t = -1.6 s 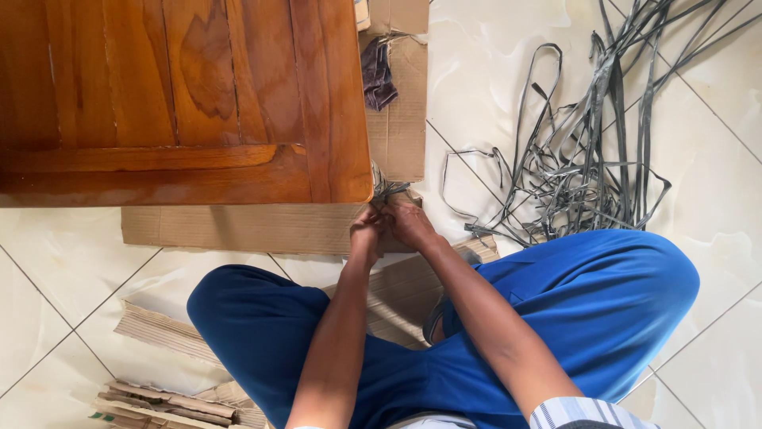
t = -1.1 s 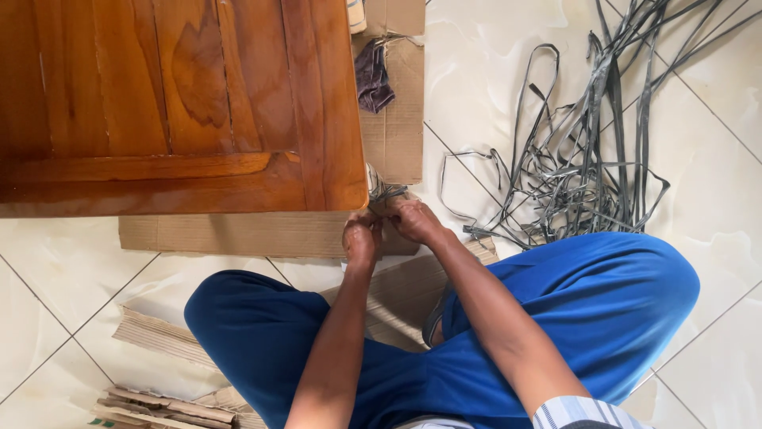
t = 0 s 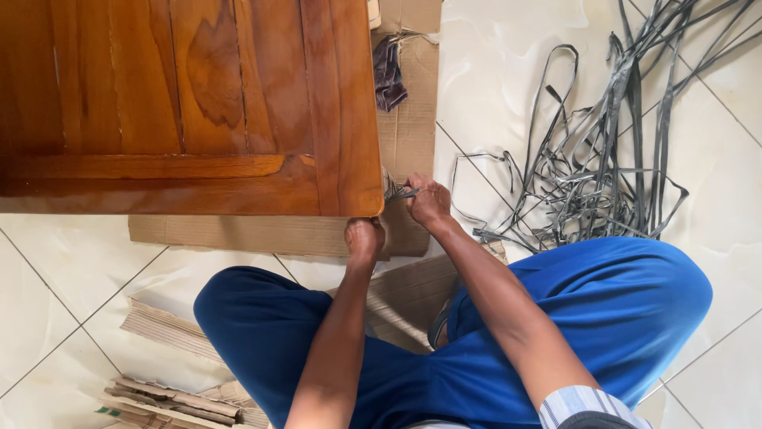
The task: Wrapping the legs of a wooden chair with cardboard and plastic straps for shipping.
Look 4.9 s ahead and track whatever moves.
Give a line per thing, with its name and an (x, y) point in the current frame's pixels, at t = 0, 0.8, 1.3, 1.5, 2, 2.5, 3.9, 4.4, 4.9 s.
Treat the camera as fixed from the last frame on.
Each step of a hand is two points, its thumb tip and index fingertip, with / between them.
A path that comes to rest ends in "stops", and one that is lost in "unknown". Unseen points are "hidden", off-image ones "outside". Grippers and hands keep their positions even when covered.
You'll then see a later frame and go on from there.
short gray plastic strap: (400, 193) (393, 198) (393, 201) (392, 202) (391, 204) (387, 206) (391, 201) stops
left hand: (377, 219)/(372, 227) (378, 226)/(373, 228) (386, 224)/(391, 219) (388, 219)/(390, 215) (384, 215)/(378, 223) (386, 215)/(374, 221) (387, 213)/(379, 220) stops
right hand: (405, 188)/(407, 189) (406, 204)/(401, 201) (401, 215)/(389, 209) (397, 217)/(390, 210) (390, 217)/(388, 213) (386, 220)/(384, 215) (392, 211)/(392, 213) (394, 206)/(396, 206) (392, 211)/(389, 207)

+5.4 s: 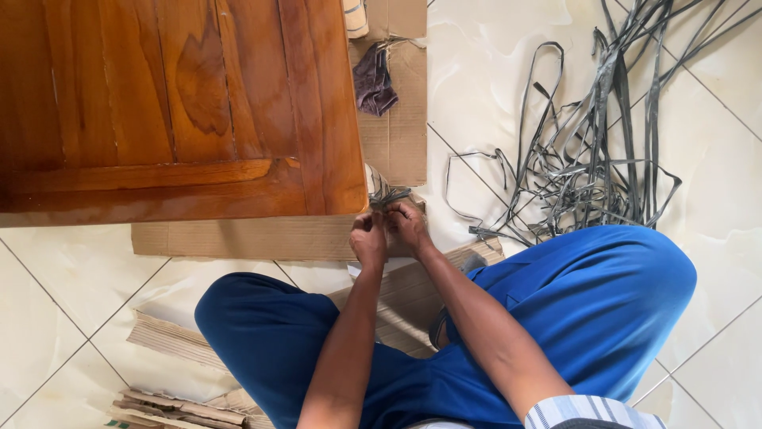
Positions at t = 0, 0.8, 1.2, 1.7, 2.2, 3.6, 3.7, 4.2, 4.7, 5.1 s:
wooden chair: (185, 105) (185, 105) (185, 105) (185, 105) (185, 105) (125, 75) (120, 71) (113, 40) (149, 12) (161, 29)
short gray plastic strap: (386, 199) (387, 202) (390, 202) (389, 198) (388, 194) (284, 246) stops
left hand: (378, 212)/(375, 215) (377, 212)/(374, 219) (377, 214)/(375, 220) (357, 216)/(361, 217) (368, 208)/(364, 204) outside/(36, 220) outside/(30, 216) outside/(9, 170) outside/(13, 163) outside/(64, 201)
right hand: (390, 213)/(383, 211) (389, 215)/(386, 210) (398, 206)/(400, 207) (407, 200)/(410, 202) (425, 190)/(424, 190) (261, 236)/(316, 135) (264, 223)/(303, 134) (251, 80)/(275, 0) (294, 0)/outside outside

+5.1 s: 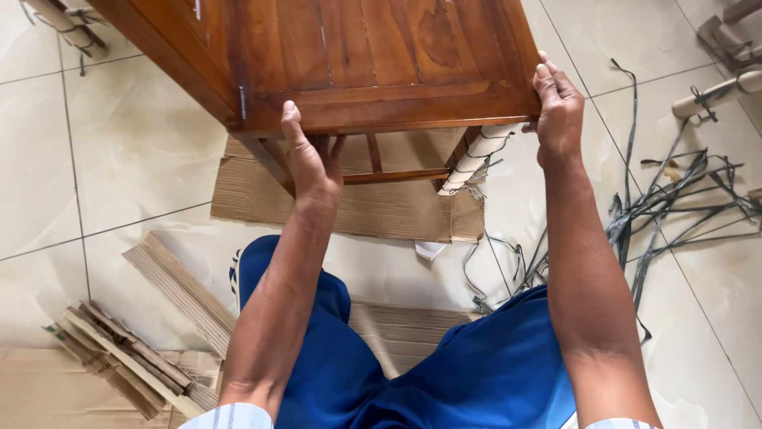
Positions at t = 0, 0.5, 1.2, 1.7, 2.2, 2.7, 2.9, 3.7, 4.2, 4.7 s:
wooden chair: (369, 45) (366, 55) (355, 80) stops
folded cardboard strip: (101, 369) (101, 369) (101, 369) (101, 369) (101, 369) (101, 369) (99, 355) (71, 388) (66, 354) (254, 256)
left hand: (287, 110)/(307, 105) (282, 99)/(294, 129) (323, 138)/(319, 148) (438, 286)/(441, 258) (212, 298)/(207, 261) (169, 377)/(163, 374) (188, 362)/(178, 367) (87, 400)/(83, 404) (64, 330)/(61, 335) (211, 225)/(214, 231)
right hand: (544, 73)/(539, 54) (543, 94)/(541, 77) (587, 129)/(543, 133) (463, 238)/(456, 232) (323, 250)/(322, 242) (305, 324)/(307, 318) (300, 330)/(302, 325) (324, 328)/(323, 324) (273, 294)/(281, 278) (353, 287)/(332, 236)

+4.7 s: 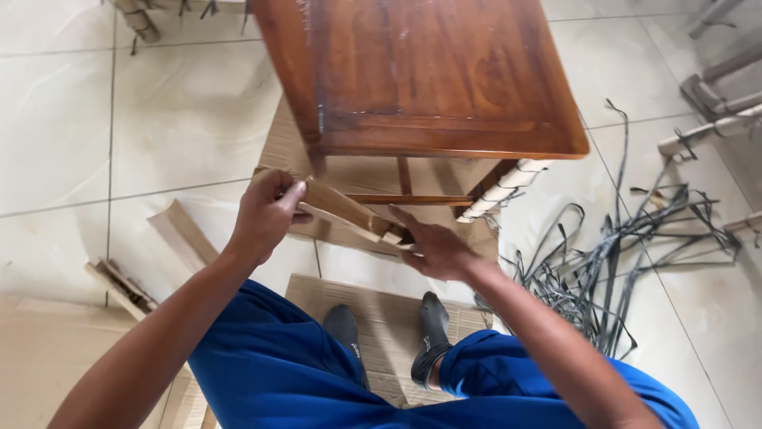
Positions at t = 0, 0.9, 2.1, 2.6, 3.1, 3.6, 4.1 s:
folded cardboard strip: (343, 210) (427, 244) (391, 210) (394, 212) (395, 214) (388, 203) (391, 211)
left hand: (302, 182)/(301, 189) (387, 247)/(416, 209) (354, 217)/(353, 215) (362, 221)/(361, 220) (346, 203)/(350, 208) (359, 213)/(353, 205) (361, 219)/(359, 206)
right hand: (407, 257)/(392, 210) (453, 261)/(451, 239) (433, 219)/(431, 208) (428, 219)/(427, 211) (428, 216)/(431, 212) (419, 207)/(427, 198) (420, 224)/(427, 197)

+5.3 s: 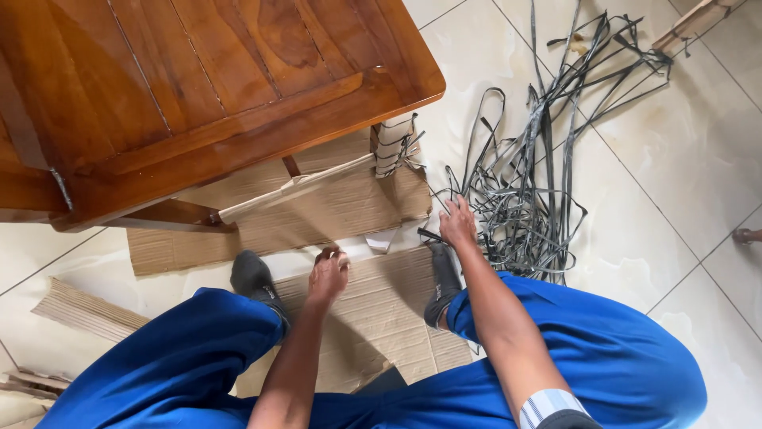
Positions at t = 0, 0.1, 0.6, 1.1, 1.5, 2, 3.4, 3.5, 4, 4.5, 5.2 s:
short gray plastic strap: hidden (442, 194) (374, 246) (337, 251) (365, 245) (388, 251) (360, 211) (360, 211) (364, 212) (365, 207) (363, 189)
left hand: (346, 268)/(346, 260) (347, 268)/(347, 261) (351, 250)/(350, 253) (331, 234)/(340, 235) (365, 256)/(368, 256) (369, 274)/(368, 269) (352, 191)/(350, 195) (351, 186)/(350, 187) (358, 183)/(354, 181) (359, 182)/(354, 178) (356, 189)/(361, 184)
right hand: (442, 213)/(446, 201) (441, 212)/(444, 200) (382, 245)/(380, 240) (351, 280)/(351, 281) (373, 231)/(364, 230) (388, 219)/(381, 217) (363, 176)/(366, 188) (362, 176)/(365, 189) (361, 175)/(362, 188) (364, 188)/(355, 196) (365, 173)/(363, 177)

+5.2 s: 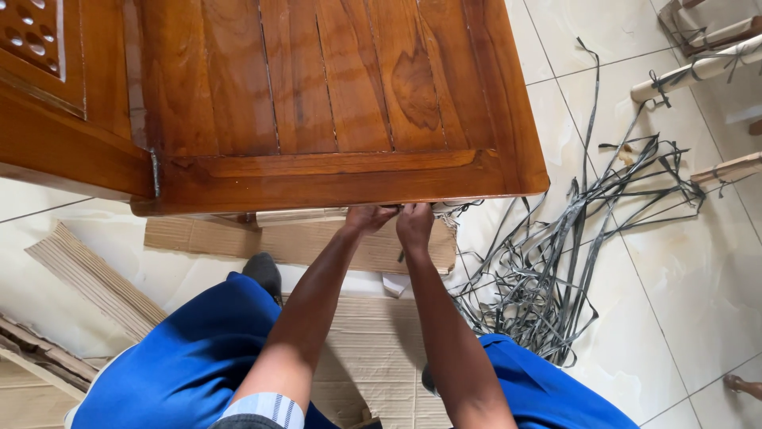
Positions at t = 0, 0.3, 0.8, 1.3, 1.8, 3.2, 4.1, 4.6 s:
short gray plastic strap: (400, 214) (393, 211) (406, 212) (404, 214) (404, 215) (403, 219) (410, 213) (417, 213)
left hand: (391, 212)/(396, 208) (399, 217)/(386, 216) (401, 212)/(388, 213) (396, 216)/(392, 217) (397, 209)/(394, 209) (407, 217)/(402, 213) (400, 214)/(405, 210) (411, 215)/(400, 199)
right hand: (410, 202)/(406, 205) (406, 206)/(403, 202) (428, 220)/(411, 216) (397, 227)/(408, 206) (397, 227)/(410, 207) (404, 225)/(402, 220) (411, 221)/(409, 217) (421, 214)/(420, 214)

